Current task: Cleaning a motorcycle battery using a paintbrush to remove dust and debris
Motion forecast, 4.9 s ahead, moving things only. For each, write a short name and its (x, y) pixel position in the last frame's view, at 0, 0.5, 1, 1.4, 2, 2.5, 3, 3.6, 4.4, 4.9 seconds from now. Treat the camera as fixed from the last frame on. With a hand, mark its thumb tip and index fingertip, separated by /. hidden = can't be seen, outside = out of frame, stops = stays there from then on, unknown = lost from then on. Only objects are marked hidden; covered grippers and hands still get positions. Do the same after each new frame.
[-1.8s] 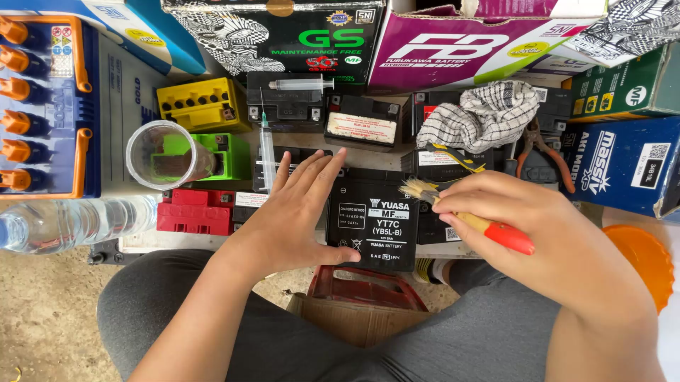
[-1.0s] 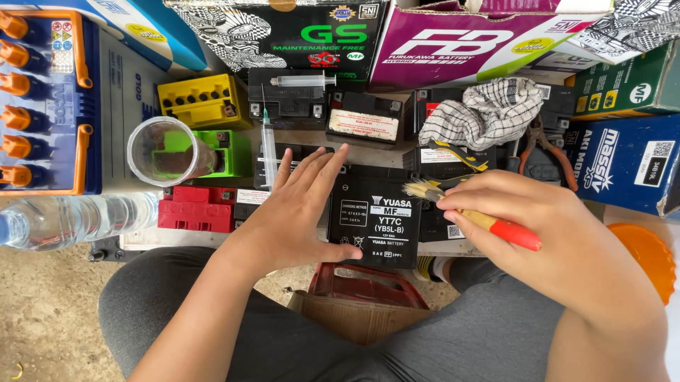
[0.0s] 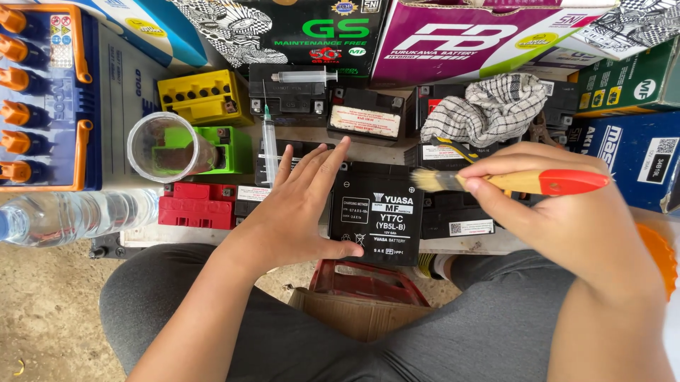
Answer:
wooden paintbrush with red-tipped handle: (510, 181) (468, 170) (509, 158) (470, 169) (429, 199) (465, 172) (452, 196) (458, 191) (476, 163) (481, 157)
left hand: (361, 256)/(347, 141) (360, 255)/(349, 142) (362, 255)/(349, 141) (362, 255)/(349, 141) (352, 280)/(355, 154) (350, 277)/(351, 154) stops
right hand: (471, 184)/(468, 182) (442, 174)/(436, 171) (469, 161)/(465, 150) (438, 176)/(432, 168) (402, 206)/(395, 204) (436, 180)/(428, 175) (429, 212)/(421, 210) (435, 210)/(427, 205) (448, 171)/(442, 173) (456, 163)/(448, 164)

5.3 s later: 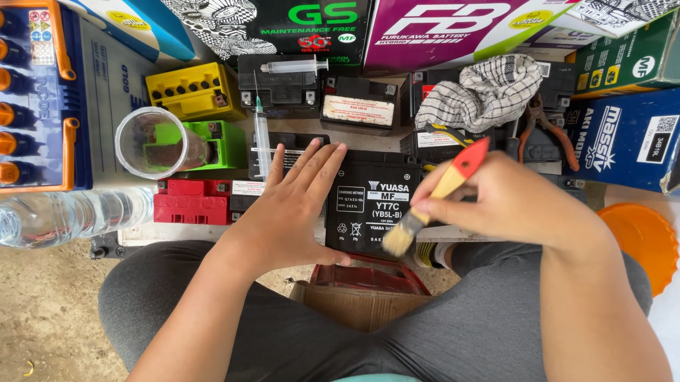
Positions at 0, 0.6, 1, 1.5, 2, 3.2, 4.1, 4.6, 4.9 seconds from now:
wooden paintbrush with red-tipped handle: (438, 194) (434, 203) (460, 172) (472, 149) (466, 143) (454, 145) (407, 206) (411, 188) (426, 157)
right hand: (421, 208)/(415, 211) (418, 217)/(417, 226) (438, 191)/(430, 187) (447, 161)/(441, 158) (438, 154)/(432, 150) (428, 151)/(426, 146) (391, 219)/(387, 223) (393, 205)/(385, 200) (397, 164)/(392, 162)

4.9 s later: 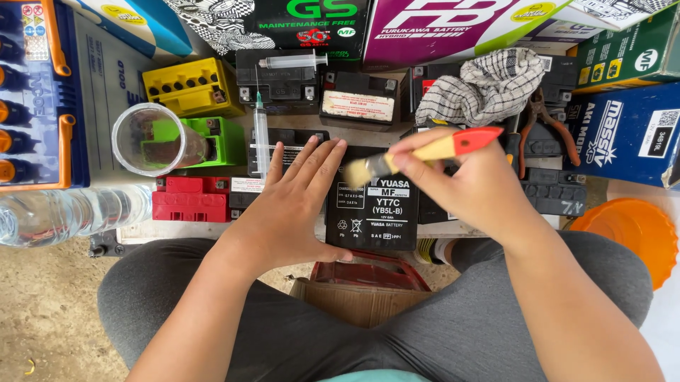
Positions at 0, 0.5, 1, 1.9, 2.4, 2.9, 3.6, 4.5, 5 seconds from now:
wooden paintbrush with red-tipped handle: (425, 153) (405, 172) (393, 188) (398, 183) (390, 195) (426, 152) (414, 159) (421, 150) (424, 146)
right hand: (396, 160)/(390, 157) (381, 180)/(370, 174) (369, 200)/(360, 194) (373, 198)/(364, 190) (370, 212)/(360, 207) (400, 157)/(395, 154) (384, 161)/(376, 157) (395, 158)/(387, 151) (400, 155)/(391, 147)

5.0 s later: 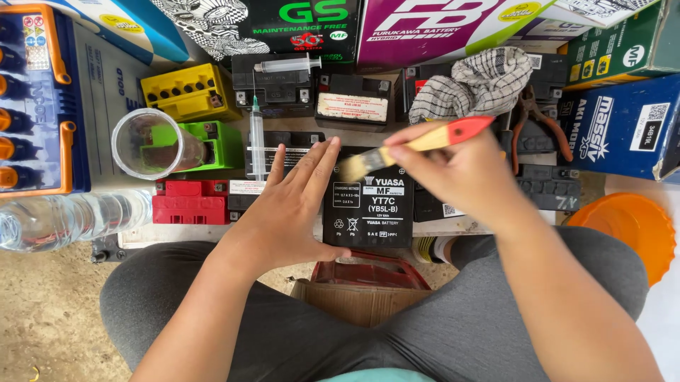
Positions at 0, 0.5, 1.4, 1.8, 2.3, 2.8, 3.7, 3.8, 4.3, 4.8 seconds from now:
wooden paintbrush with red-tipped handle: (418, 145) (462, 135) (473, 132) (404, 149) (445, 130) (466, 126) (488, 122) (507, 115) (465, 133) (423, 132)
right hand: (394, 154)/(385, 147) (438, 147)/(430, 142) (448, 145)/(442, 138) (376, 157)/(370, 151) (425, 143)/(413, 135) (441, 141)/(432, 139) (462, 132)/(458, 128) (476, 122)/(474, 124) (438, 142)/(434, 138) (402, 137)/(392, 107)

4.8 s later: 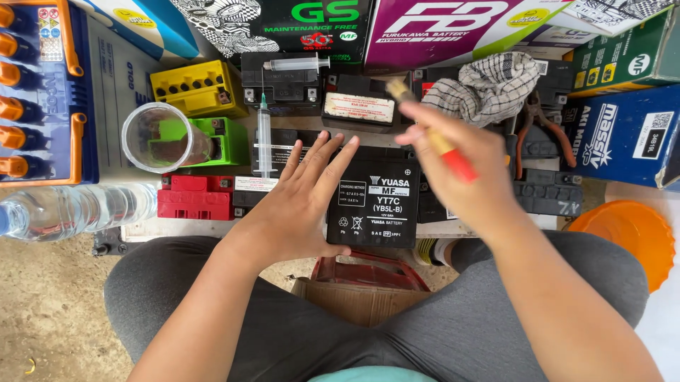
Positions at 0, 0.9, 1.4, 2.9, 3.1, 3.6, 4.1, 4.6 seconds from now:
wooden paintbrush with red-tipped handle: (433, 133) (393, 143) (402, 140) (410, 139) (412, 138) (420, 137) (513, 188) (512, 165)
left hand: (346, 258)/(354, 142) (349, 254)/(358, 144) (362, 257)/(374, 152) (371, 261)/(424, 166) (381, 267)/(419, 161) (388, 278)/(370, 150) (386, 269)/(358, 144) (386, 273)/(363, 145)
right hand: (412, 136)/(403, 106) (379, 149)/(370, 130) (388, 147)/(379, 129) (403, 145)/(391, 131) (404, 146)/(391, 131) (407, 141)/(391, 127) (477, 195)/(447, 186) (479, 173)/(460, 182)

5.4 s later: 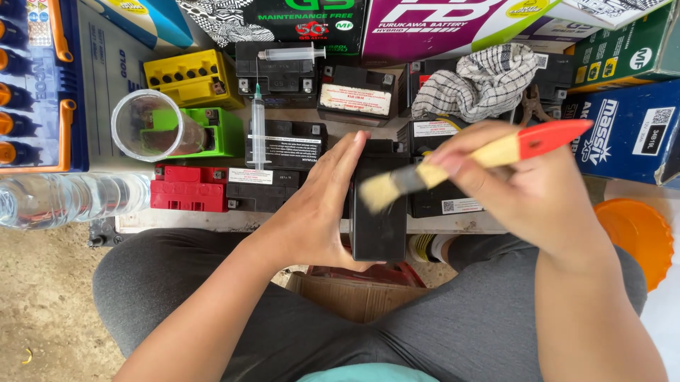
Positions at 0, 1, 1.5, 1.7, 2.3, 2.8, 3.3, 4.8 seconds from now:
wooden paintbrush with red-tipped handle: (478, 160) (525, 122) (538, 124) (534, 119) (518, 115) (536, 111) (539, 117) (511, 171)
right hand: (449, 165)/(436, 157) (499, 108)/(491, 108) (507, 110)/(496, 121) (511, 104)/(494, 110) (504, 99)/(484, 99) (523, 87)/(499, 98) (516, 104)/(499, 115) (467, 159)/(460, 155)

